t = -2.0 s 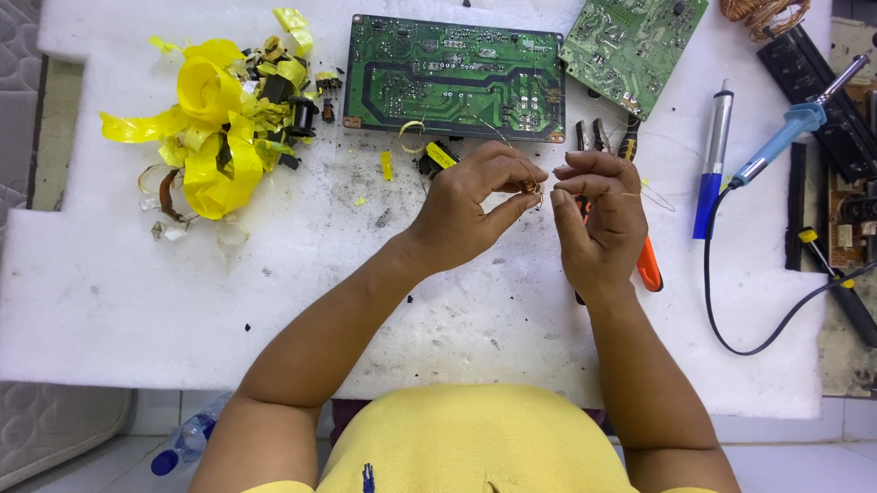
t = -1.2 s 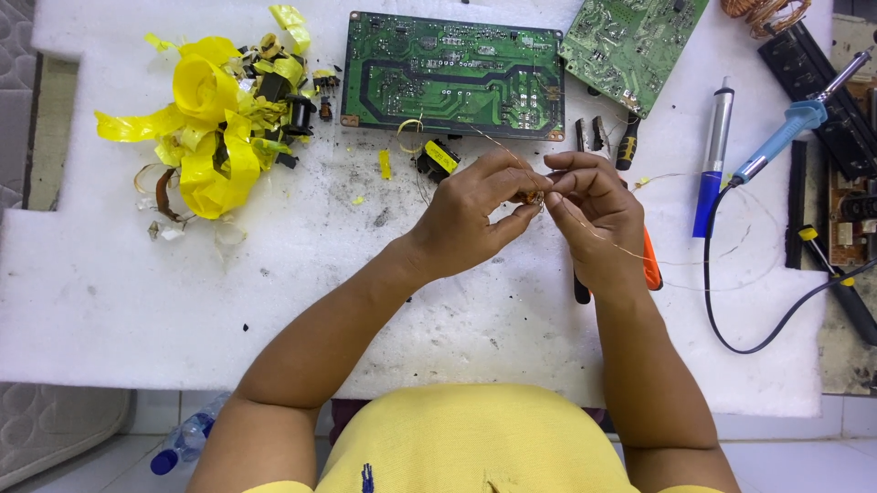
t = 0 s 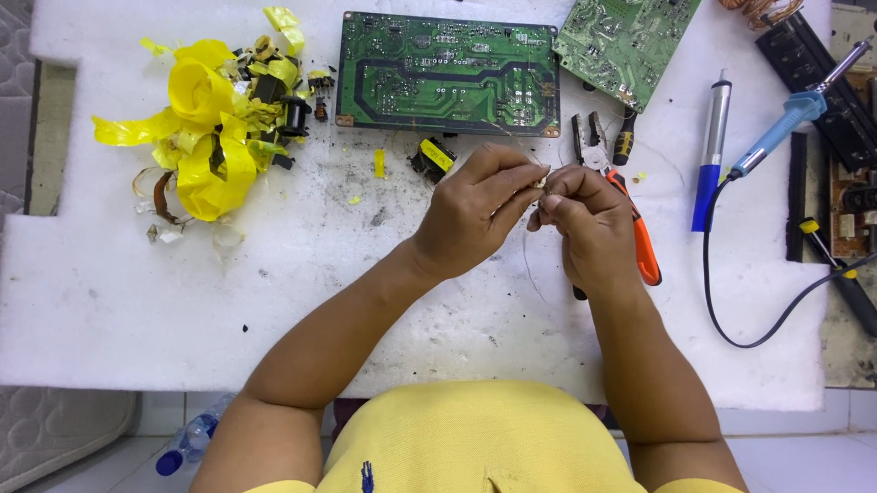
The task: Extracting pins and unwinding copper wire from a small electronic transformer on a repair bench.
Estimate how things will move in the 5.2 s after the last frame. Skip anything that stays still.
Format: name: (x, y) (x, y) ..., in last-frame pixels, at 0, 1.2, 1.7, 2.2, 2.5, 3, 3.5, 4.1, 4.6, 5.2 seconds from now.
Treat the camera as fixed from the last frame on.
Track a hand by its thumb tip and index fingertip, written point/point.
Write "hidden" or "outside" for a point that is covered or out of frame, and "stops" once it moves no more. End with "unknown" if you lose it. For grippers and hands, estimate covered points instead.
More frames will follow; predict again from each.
small copper-wound transformer core: (540, 183) (279, 45) (85, 46) (224, 0) outside outside (485, 54) (316, 47) hidden hidden
thin copper wire strand: (532, 233) (521, 142) (513, 138) (693, 104) (565, 29) (484, 39) (516, 29) (588, 29) (547, 127) (524, 63)
left hand: (534, 186)/(542, 167) (294, 49)/(275, 21) (98, 50)/(56, 21) outside outside (387, 4)/outside (484, 68)/(471, 38) (326, 51)/(318, 31) (431, 71)/outside outside
right hand: (544, 195)/(546, 204) (876, 179)/(851, 226) unknown

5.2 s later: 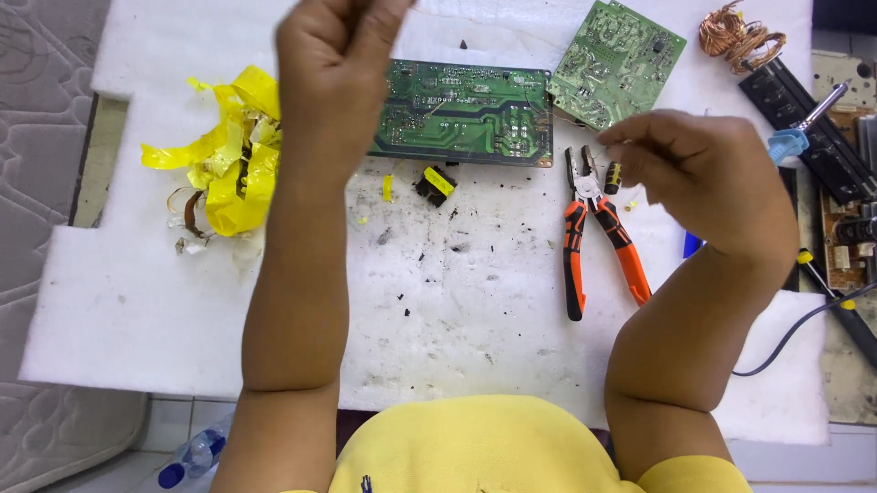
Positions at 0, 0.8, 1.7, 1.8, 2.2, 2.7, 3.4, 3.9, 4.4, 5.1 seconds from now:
thin copper wire strand: (507, 103) (487, 106) (587, 64) (565, 123) (521, 167) (503, 195) (479, 270) (491, 277) (511, 245) (509, 190)
left hand: (411, 1)/(413, 7) (409, 104)/(414, 114) (369, 125)/(382, 138) (344, 111)/(359, 126) (385, 86)/(404, 93) (452, 138)/(481, 145) (428, 88)/(432, 67) (449, 107)/(455, 83) (480, 170)/(503, 134) (476, 179)/(504, 147)
right hand: (621, 149)/(607, 137) (608, 96)/(629, 17) (843, 53)/(815, 37) (853, 80)/(814, 87) (600, 89)/(645, 20) (572, 75)/(557, 69) (466, 179)/(453, 171) (486, 173)/(478, 163) (514, 117)/(503, 106) (517, 118)/(508, 113)

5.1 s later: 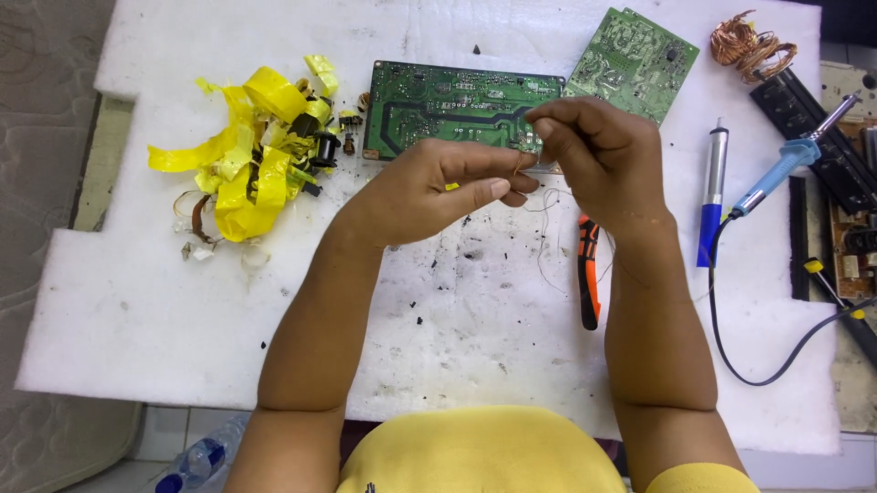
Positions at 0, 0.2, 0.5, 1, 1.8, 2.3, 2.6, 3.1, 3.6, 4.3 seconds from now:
thin copper wire strand: (534, 199) (495, 142) (509, 179) (507, 218) (442, 108) (601, 125) (523, 135) (479, 139) (435, 72) (393, 78)
left hand: (503, 187)/(532, 155) (465, 144)/(503, 91) (477, 141)/(480, 76) (443, 139)/(476, 131) (354, 56)/outside (428, 169)/(435, 162) (422, 161)/(425, 178) (424, 135)/(417, 165) (409, 100)/(445, 42) (353, 73)/(405, 33)
right hand: (543, 125)/(533, 120) (507, 154)/(485, 155) (501, 182)/(490, 170) (504, 177)/(497, 166) (591, 170)/(565, 167) (810, 48)/(798, 44) (738, 61)/(741, 36) (616, 114)/(619, 58) (498, 158)/(481, 134) (489, 185)/(466, 158)

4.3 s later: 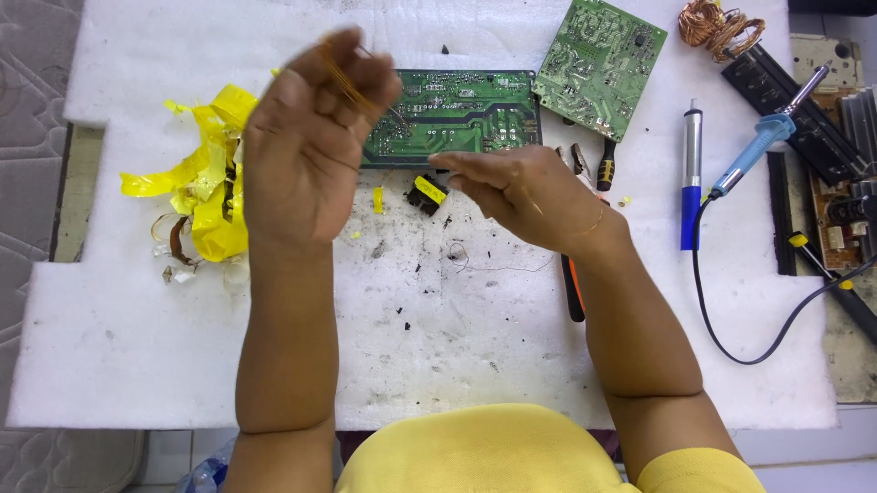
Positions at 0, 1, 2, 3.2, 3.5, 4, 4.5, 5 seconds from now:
thin copper wire strand: (349, 85) (468, 173) (500, 147) (438, 115) (291, 46) (466, 212) (458, 139) (401, 107)
left hand: (300, 85)/(353, 39) (463, 182)/(492, 163) (467, 166)/(477, 137) (326, 111)/(342, 128) (227, 88)/(283, 11) (451, 216)/(467, 226) (444, 157)/(455, 136) (384, 117)/(421, 90)
right hand: (461, 185)/(436, 159) (557, 123)/(496, 98) (522, 159)/(505, 171) (568, 112)/(563, 114) (495, 178)/(488, 170) (554, 113)/(544, 109) (496, 204)/(476, 193) (468, 181)/(451, 178)

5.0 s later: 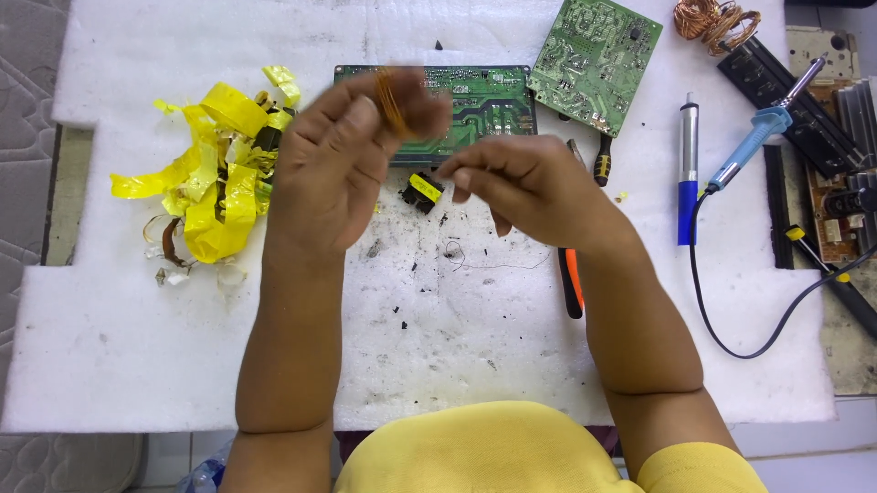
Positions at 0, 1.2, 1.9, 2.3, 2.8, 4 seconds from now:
thin copper wire strand: (392, 105) (385, 66) (435, 108) (479, 143) (481, 178) (480, 275)
left hand: (374, 116)/(411, 88) (368, 109)/(393, 37) (432, 137)/(454, 88) (476, 167)/(490, 149) (477, 178)/(494, 200) (476, 211)/(483, 213)
right hand: (461, 180)/(445, 177) (457, 200)/(443, 193) (472, 151)/(455, 155) (486, 154)/(484, 148) (492, 179)/(474, 164) (500, 249)/(502, 248)

